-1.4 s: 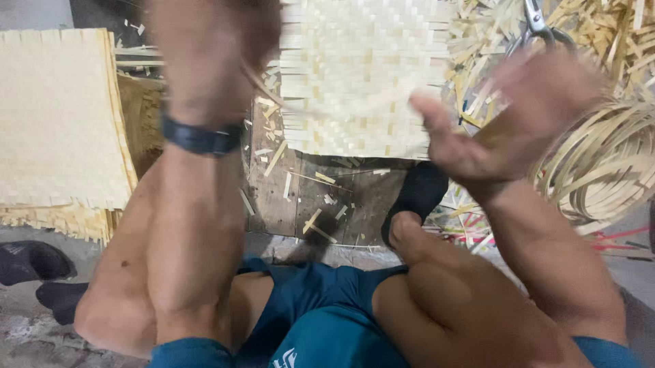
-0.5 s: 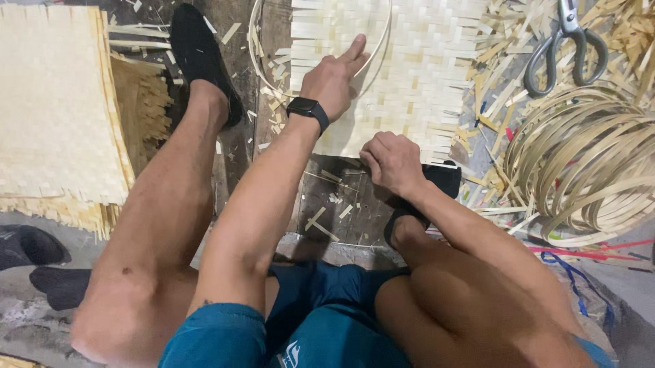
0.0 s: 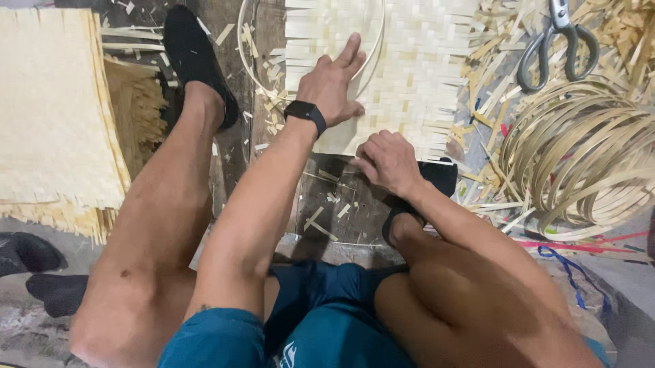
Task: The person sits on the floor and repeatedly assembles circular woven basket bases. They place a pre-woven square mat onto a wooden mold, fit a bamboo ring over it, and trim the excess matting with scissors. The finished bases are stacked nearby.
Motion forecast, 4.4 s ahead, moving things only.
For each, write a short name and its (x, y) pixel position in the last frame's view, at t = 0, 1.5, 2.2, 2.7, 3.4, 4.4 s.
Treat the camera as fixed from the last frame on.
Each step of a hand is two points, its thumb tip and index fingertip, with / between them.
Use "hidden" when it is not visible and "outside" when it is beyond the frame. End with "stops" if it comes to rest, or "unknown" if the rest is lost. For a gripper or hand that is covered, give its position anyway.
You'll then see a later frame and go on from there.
bamboo ring: (311, 36) (194, 31) (363, 38) (377, 70) (382, 69) (375, 67)
woven bamboo mat: (377, 72) (366, 62) (366, 62) (366, 62) (377, 58) (370, 62)
left hand: (356, 114)/(360, 56) outside/(118, 12) (253, 84)/(252, 53) (286, 83)/(270, 80) (302, 75)/(298, 71) (301, 71)/(294, 62)
right hand: (353, 163)/(365, 154) (526, 111)/(517, 116) (477, 19)/outside (477, 23)/(479, 26) (440, 86)/(447, 75) (455, 61)/(463, 48)

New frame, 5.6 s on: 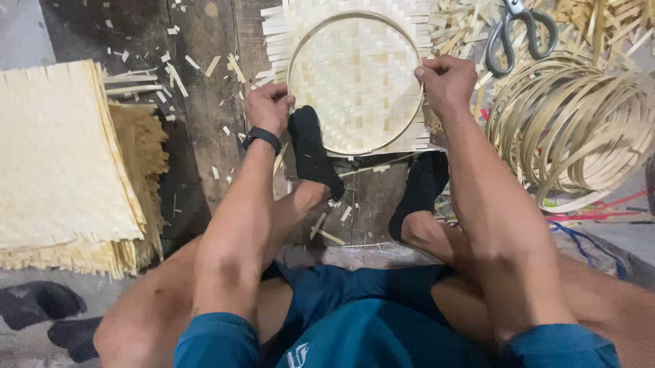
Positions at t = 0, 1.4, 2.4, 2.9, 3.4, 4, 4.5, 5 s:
left hand: (290, 101)/(286, 88) (285, 96)/(282, 87) (288, 93)/(283, 84) (287, 90)/(285, 76) (289, 88)/(286, 76) (349, 15)/(345, 17) (351, 14)/(344, 10) (348, 16)/(345, 20)
right hand: (420, 71)/(426, 65) (411, 72)/(416, 72) (412, 76)/(418, 81) (413, 73)/(418, 68) (414, 76)/(419, 73) (355, 137)/(336, 101) (355, 146)/(335, 100) (352, 148)/(334, 106)

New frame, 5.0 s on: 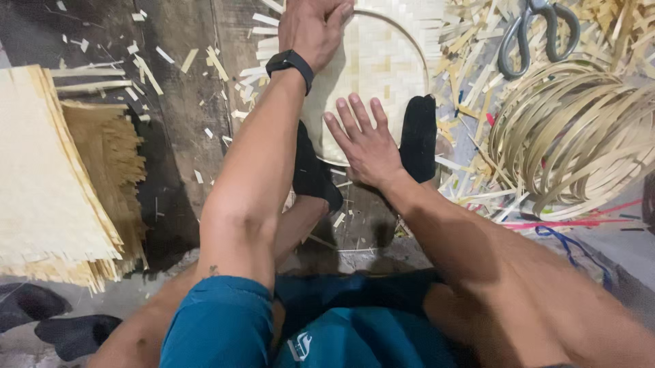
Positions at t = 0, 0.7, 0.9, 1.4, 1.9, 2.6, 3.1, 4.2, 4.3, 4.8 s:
bamboo ring: (363, 88) (361, 92) (359, 92) (360, 93) (348, 99) (355, 97) (373, 77) (388, 95) stops
woven bamboo mat: (361, 82) (359, 91) (358, 91) (360, 93) (348, 99) (356, 95) (372, 80) (387, 98) stops
round wooden mold: hidden hidden hidden hidden hidden hidden (372, 83) (376, 95) (382, 97) (383, 99)
left hand: (348, 7)/(345, 9) outside/(349, 2) outside/(344, 10) outside (272, 43)/(271, 48) (276, 77)/(292, 78) (261, 58)/(283, 66) (394, 19)/outside (403, 40)/(404, 2) (400, 51)/(401, 25)
right hand: (347, 161)/(329, 115) (392, 13)/(403, 26) (392, 12)/(394, 31) outside/(397, 36) (481, 38)/(489, 33) (415, 98)/(422, 106) (463, 66)/(441, 56) (368, 131)/(386, 70) (439, 94)/(461, 59) (507, 69)/(551, 37)

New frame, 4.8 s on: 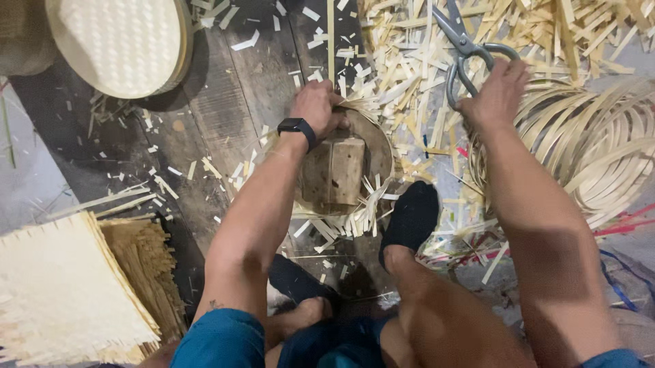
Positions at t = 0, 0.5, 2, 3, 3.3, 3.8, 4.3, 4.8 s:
bamboo ring: (341, 159) (328, 158) (327, 162) (329, 167) (327, 171) (323, 174) stops
woven bamboo mat: (341, 162) (328, 159) (325, 162) (325, 166) (324, 169) (320, 173) stops
round wooden mold: (341, 164) (328, 159) (328, 163) (329, 168) (328, 171) (323, 174) stops
metal scissors: (471, 53) (446, 108) (392, 121) (388, 119) (377, 124) (368, 123) (374, 123) (392, 127)
left hand: (343, 123)/(339, 102) (362, 173)/(298, 139) (344, 201)/(328, 138) (352, 196)/(300, 144) (338, 210)/(310, 144) (316, 188)/(320, 142) (355, 197)/(288, 155) (339, 217)/(310, 151)
right hand: (460, 104)/(493, 66) (433, 136)/(451, 128) (397, 139)/(426, 125) (404, 131)/(417, 119) (385, 136)/(409, 113) (387, 132)/(400, 116) (393, 132)/(406, 118) (405, 132)/(410, 117)

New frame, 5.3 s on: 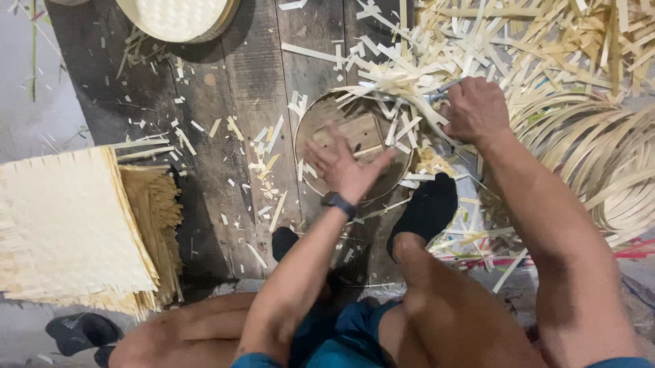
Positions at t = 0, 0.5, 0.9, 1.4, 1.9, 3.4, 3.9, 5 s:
bamboo ring: (353, 147) (359, 146) (358, 146) (345, 140) (347, 141) (351, 145) (358, 126) (352, 104)
woven bamboo mat: (353, 145) hidden hidden hidden hidden hidden hidden (348, 101)
round wooden mold: (353, 146) (359, 146) (359, 147) (346, 139) (349, 143) (350, 147) (358, 127) (376, 119)
metal scissors: (435, 100) (426, 96) (423, 98) (505, 81) (512, 74) (487, 60) stops
left hand: (390, 152)/(325, 120) (389, 183)/(367, 115) (373, 191)/(382, 127) (382, 153)/(328, 118) (356, 121)/(322, 93) (329, 87)/(323, 83) (299, 142)/(297, 144) (335, 157)/(318, 134)
right hand: (445, 110)/(461, 101) (432, 109)/(458, 87) (435, 114)/(456, 103) (483, 88)/(495, 111) (499, 94)/(511, 101) (400, 158)/(405, 163) (414, 136)/(416, 134) (350, 150)/(409, 90)

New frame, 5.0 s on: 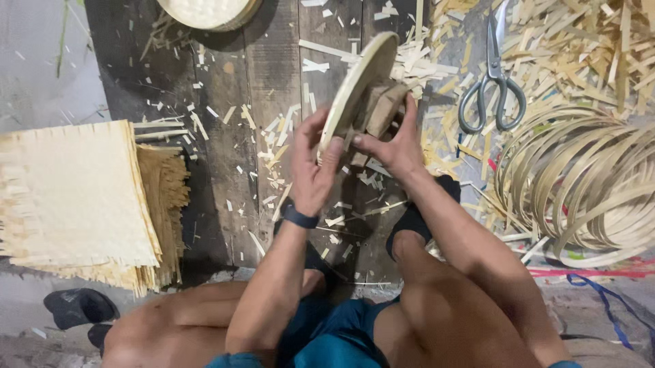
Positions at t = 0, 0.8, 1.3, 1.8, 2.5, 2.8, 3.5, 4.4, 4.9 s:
bamboo ring: (356, 97) (321, 117) (324, 113) outside outside stops
woven bamboo mat: (353, 94) (321, 117) (324, 113) outside outside stops
round wooden mold: (379, 112) (522, 111) (517, 111) (528, 117) (457, 119) (369, 103) (348, 108) (348, 108) hidden
woven bamboo mat: (74, 194) (74, 194) (74, 194) (74, 194) (74, 194) (74, 194) (66, 199) (209, 95) (346, 105)
left hand: (338, 141)/(323, 119) (277, 160)/(287, 151) (299, 177)/(314, 163) (208, 35)/(213, 13) (299, 81)/(298, 73) (304, 106)/(306, 104) (147, 182)/(116, 186) (254, 183)/(251, 156) (288, 125)/(261, 116)
right hand: (352, 140)/(412, 87) (557, 155)/(531, 99) (539, 146)/(518, 108) (535, 142)/(532, 109) (467, 111)/(460, 95) (418, 110)/(410, 117) (414, 140)/(404, 148) (436, 125)/(408, 129) (406, 125)/(409, 116)

